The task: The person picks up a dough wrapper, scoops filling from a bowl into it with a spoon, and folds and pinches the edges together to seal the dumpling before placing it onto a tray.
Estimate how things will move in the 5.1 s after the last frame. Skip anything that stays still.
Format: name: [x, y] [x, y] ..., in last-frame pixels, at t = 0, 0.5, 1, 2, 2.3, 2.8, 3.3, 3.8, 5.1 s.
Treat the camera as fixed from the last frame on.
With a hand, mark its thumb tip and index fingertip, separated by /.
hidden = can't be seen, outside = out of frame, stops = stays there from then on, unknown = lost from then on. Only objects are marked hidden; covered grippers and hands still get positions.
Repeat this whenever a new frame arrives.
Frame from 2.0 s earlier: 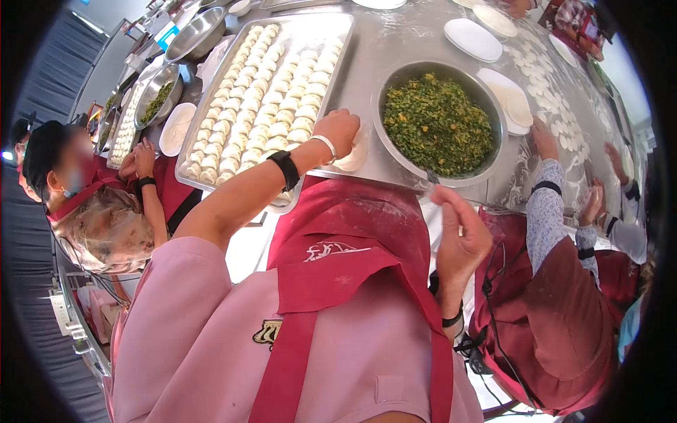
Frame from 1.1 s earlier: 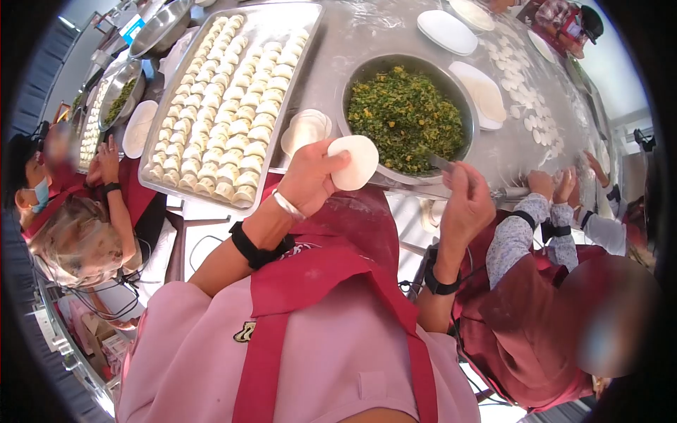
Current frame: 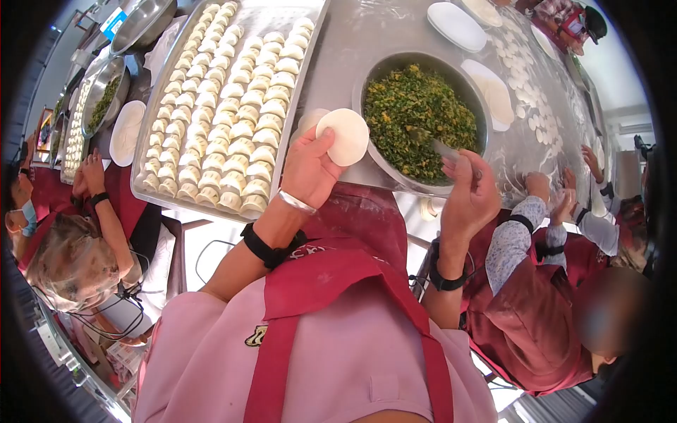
round dough wrapper: [343, 136] [353, 145] [358, 143] [392, 123] [388, 121] [391, 137] [412, 134] [398, 127] [388, 157]
flat metal filling spoon: [441, 149] [447, 155] [439, 147] [443, 143] [418, 144] [429, 151] [425, 141] [446, 162] [427, 164]
left hand: [332, 130]/[342, 116] [343, 137]/[355, 125] [348, 135]/[359, 125] [383, 112]/[396, 103] [376, 108]/[393, 102] [370, 111]/[399, 113] [370, 98]/[414, 101] [356, 93]/[405, 100] [355, 118]/[399, 129]
right hand: [462, 157]/[461, 151] [469, 157]/[465, 153] [456, 144]/[452, 142] [463, 159]/[462, 149] [438, 171]/[437, 163] [465, 159]/[459, 153] [459, 163]/[451, 154] [477, 187]/[470, 178] [472, 178]/[465, 171]

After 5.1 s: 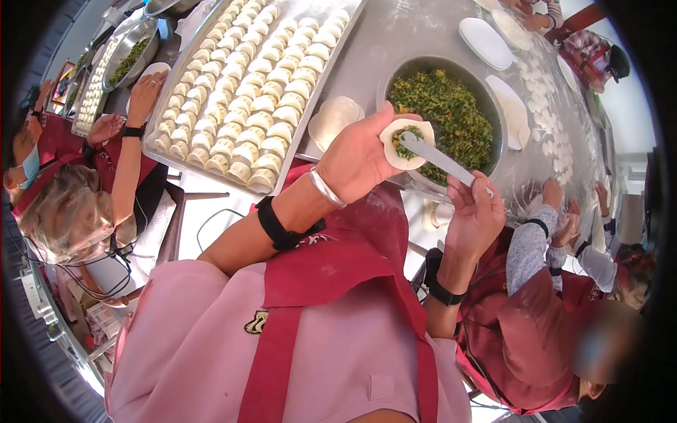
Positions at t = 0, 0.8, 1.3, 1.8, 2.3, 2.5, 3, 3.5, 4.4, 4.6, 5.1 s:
round dough wrapper: [407, 144] [398, 150] [397, 147] [417, 162] [409, 155] [410, 144] [408, 131] [410, 140] [403, 151] [406, 155] [399, 162]
flat metal filling spoon: [442, 161] [446, 167] [456, 173] hidden hidden hidden hidden hidden hidden hidden hidden
left hand: [381, 101]/[421, 119] [378, 113]/[413, 128] [378, 113]/[409, 126] [401, 124]/[436, 138] [422, 170]/[425, 139] [419, 150]/[423, 127] [404, 134]/[409, 111] [411, 148]/[418, 124] [405, 158]/[414, 136] [400, 159]/[412, 136] [390, 163]/[411, 142]
right hand: [484, 181]/[478, 174] [487, 184]/[482, 177] [487, 193]/[484, 187] [417, 190]/[425, 172] [429, 152]/[437, 146] [425, 142]/[435, 130] [421, 145]/[434, 127] [425, 149]/[431, 139] [417, 160]/[430, 145] [412, 162]/[429, 139] [402, 168]/[414, 153]

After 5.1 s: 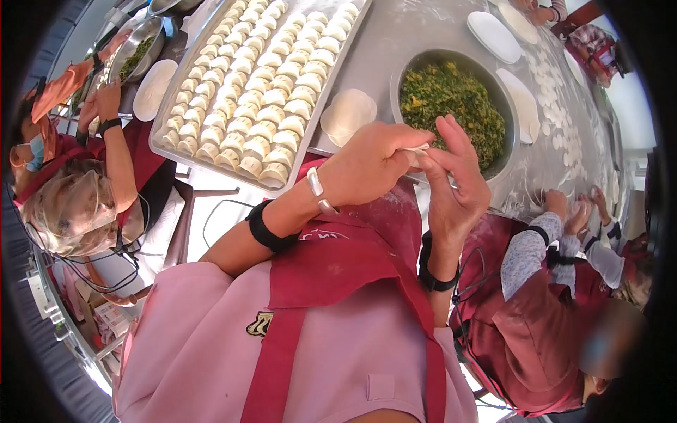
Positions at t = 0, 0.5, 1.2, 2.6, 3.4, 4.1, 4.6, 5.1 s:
round dough wrapper: [417, 152] [424, 142] [410, 154] [405, 171] [401, 157] [410, 161] [410, 164] [400, 177]
left hand: [408, 154]/[428, 133] [424, 161]/[429, 129] [404, 166]/[418, 128] [404, 177]/[419, 151] [409, 168]/[413, 135] [396, 151]/[424, 133] [398, 156]/[426, 133] [386, 147]/[424, 150]
right hand: [420, 158]/[432, 143] [430, 151]/[440, 134] [409, 162]/[427, 138] [389, 174]/[394, 151] [399, 152]/[407, 121] [404, 151]/[420, 117] [420, 160]/[427, 149] [405, 174]/[412, 158]

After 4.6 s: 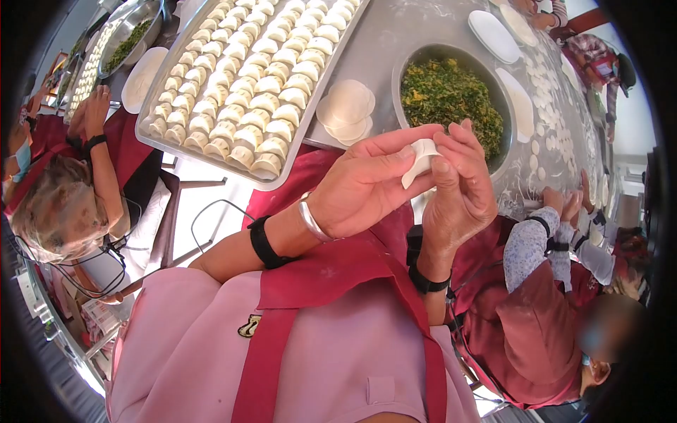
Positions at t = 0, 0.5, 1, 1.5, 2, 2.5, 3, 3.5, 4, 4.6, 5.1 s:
round dough wrapper: [421, 160] [410, 173] [398, 186] [417, 154] [410, 171] [403, 174] [406, 184] [402, 156] [406, 165] [411, 177] [462, 135]
left hand: [411, 151]/[438, 129] [398, 141]/[435, 145] [400, 135]/[433, 157] [415, 165]/[436, 140] [413, 174]/[429, 152] [403, 171]/[420, 165] [406, 178]/[418, 167] [419, 175]/[424, 144] [421, 139]/[443, 153] [432, 138]/[453, 152] [478, 132]/[482, 127]
right hand: [430, 156]/[439, 145] [414, 169]/[423, 153] [401, 194]/[404, 174] [420, 155]/[427, 144] [412, 157]/[418, 149] [402, 159]/[408, 146] [400, 164]/[404, 151] [403, 159]/[407, 141] [406, 166]/[416, 139] [421, 163]/[430, 130] [473, 168]/[489, 130]

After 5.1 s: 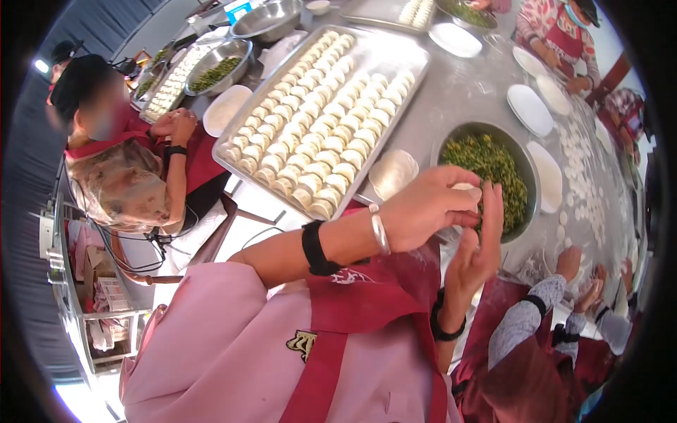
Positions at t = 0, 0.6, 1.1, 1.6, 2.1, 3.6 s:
round dough wrapper: [465, 194] [383, 58] hidden hidden hidden hidden
left hand: [475, 190]/[484, 188] [389, 55]/[392, 53] [389, 69]/[393, 69] [385, 70]/[394, 70] [380, 59]/[383, 51] [352, 235]/[362, 234]
right hand: [473, 219]/[490, 190] [476, 243]/[476, 235] [481, 234]/[480, 226] [485, 226]/[481, 223] [445, 229]/[449, 215] [391, 168]/[390, 161]

